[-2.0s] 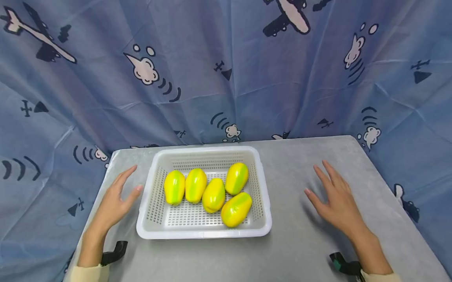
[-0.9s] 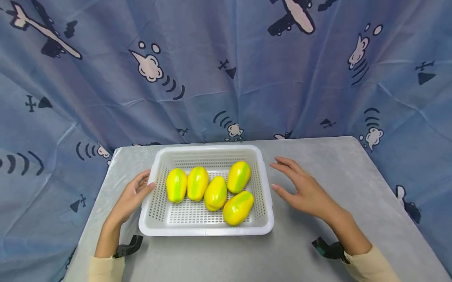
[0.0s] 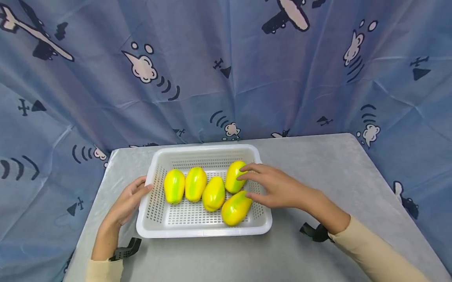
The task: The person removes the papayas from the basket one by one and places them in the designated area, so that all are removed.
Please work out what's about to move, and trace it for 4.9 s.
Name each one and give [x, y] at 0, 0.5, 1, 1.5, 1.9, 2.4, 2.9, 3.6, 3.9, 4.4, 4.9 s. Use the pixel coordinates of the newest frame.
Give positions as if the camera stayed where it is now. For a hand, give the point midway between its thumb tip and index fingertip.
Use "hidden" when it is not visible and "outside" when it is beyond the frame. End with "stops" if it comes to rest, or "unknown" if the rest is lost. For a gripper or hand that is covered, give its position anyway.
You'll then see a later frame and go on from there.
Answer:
yellow-green papaya: [237, 208] [237, 208] [236, 208] [234, 207] [234, 207] [232, 210] [230, 208] [229, 203] [227, 200] [230, 193] [240, 180]
right hand: [249, 189] [240, 200] [235, 213] [235, 214] [237, 212] [233, 216] [233, 213] [231, 203] [230, 200] [234, 192] [247, 177]

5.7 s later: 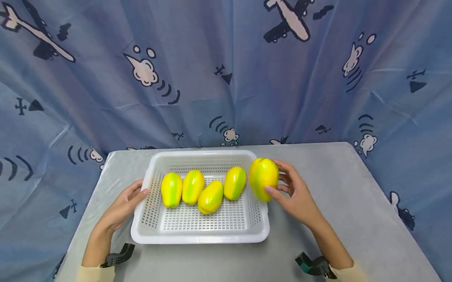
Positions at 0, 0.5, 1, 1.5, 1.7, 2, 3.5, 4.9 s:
yellow-green papaya: [263, 179] [286, 178] [284, 187] [282, 190] [283, 191] [284, 193] [279, 191] [279, 191]
right hand: [277, 173] [297, 174] [296, 181] [293, 183] [294, 183] [295, 185] [295, 182] [265, 171]

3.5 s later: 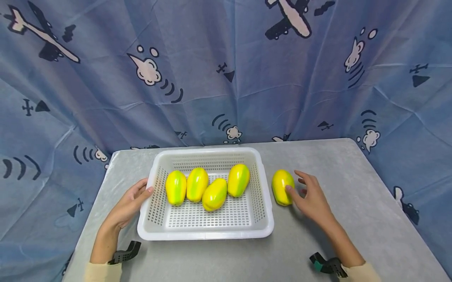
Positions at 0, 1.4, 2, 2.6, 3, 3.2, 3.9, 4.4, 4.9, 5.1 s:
yellow-green papaya: [215, 195] [215, 195] [215, 195] [215, 195] [215, 195] [214, 194] [217, 197] [221, 198] stops
right hand: [298, 179] [268, 168] [249, 168] [231, 173] [224, 179] [222, 180] [220, 195] stops

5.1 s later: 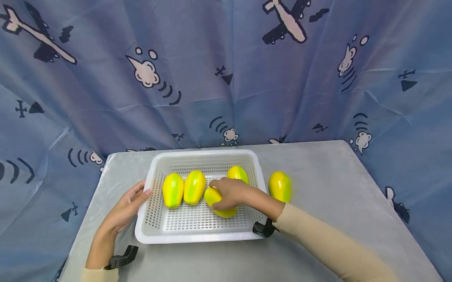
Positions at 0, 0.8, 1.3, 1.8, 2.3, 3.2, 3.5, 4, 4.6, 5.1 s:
yellow-green papaya: [220, 202] [222, 194] [228, 191] [236, 186] [246, 185] [273, 183] [285, 181] [303, 183] [307, 188] [305, 191]
right hand: [218, 196] [223, 188] [231, 183] [241, 177] [254, 177] [282, 174] [295, 173] [314, 175] [316, 181] [312, 183]

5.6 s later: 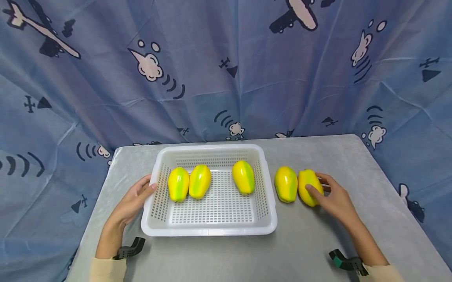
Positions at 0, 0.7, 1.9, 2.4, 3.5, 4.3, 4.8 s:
right hand: [318, 181] [318, 180] [324, 172] [312, 168] [287, 166] [276, 165] [269, 164]

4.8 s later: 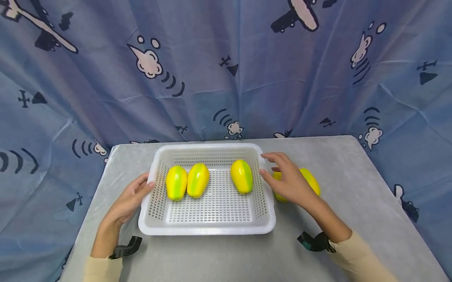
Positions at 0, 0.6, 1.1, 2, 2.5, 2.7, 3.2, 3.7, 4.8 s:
yellow-green papaya: [242, 177] [242, 177] [242, 177] [241, 177] [236, 179] [233, 180] [230, 182] [228, 182] [233, 174]
right hand: [268, 163] [256, 162] [249, 163] [240, 173] [233, 175] [231, 175] [230, 176] [228, 177] [238, 168]

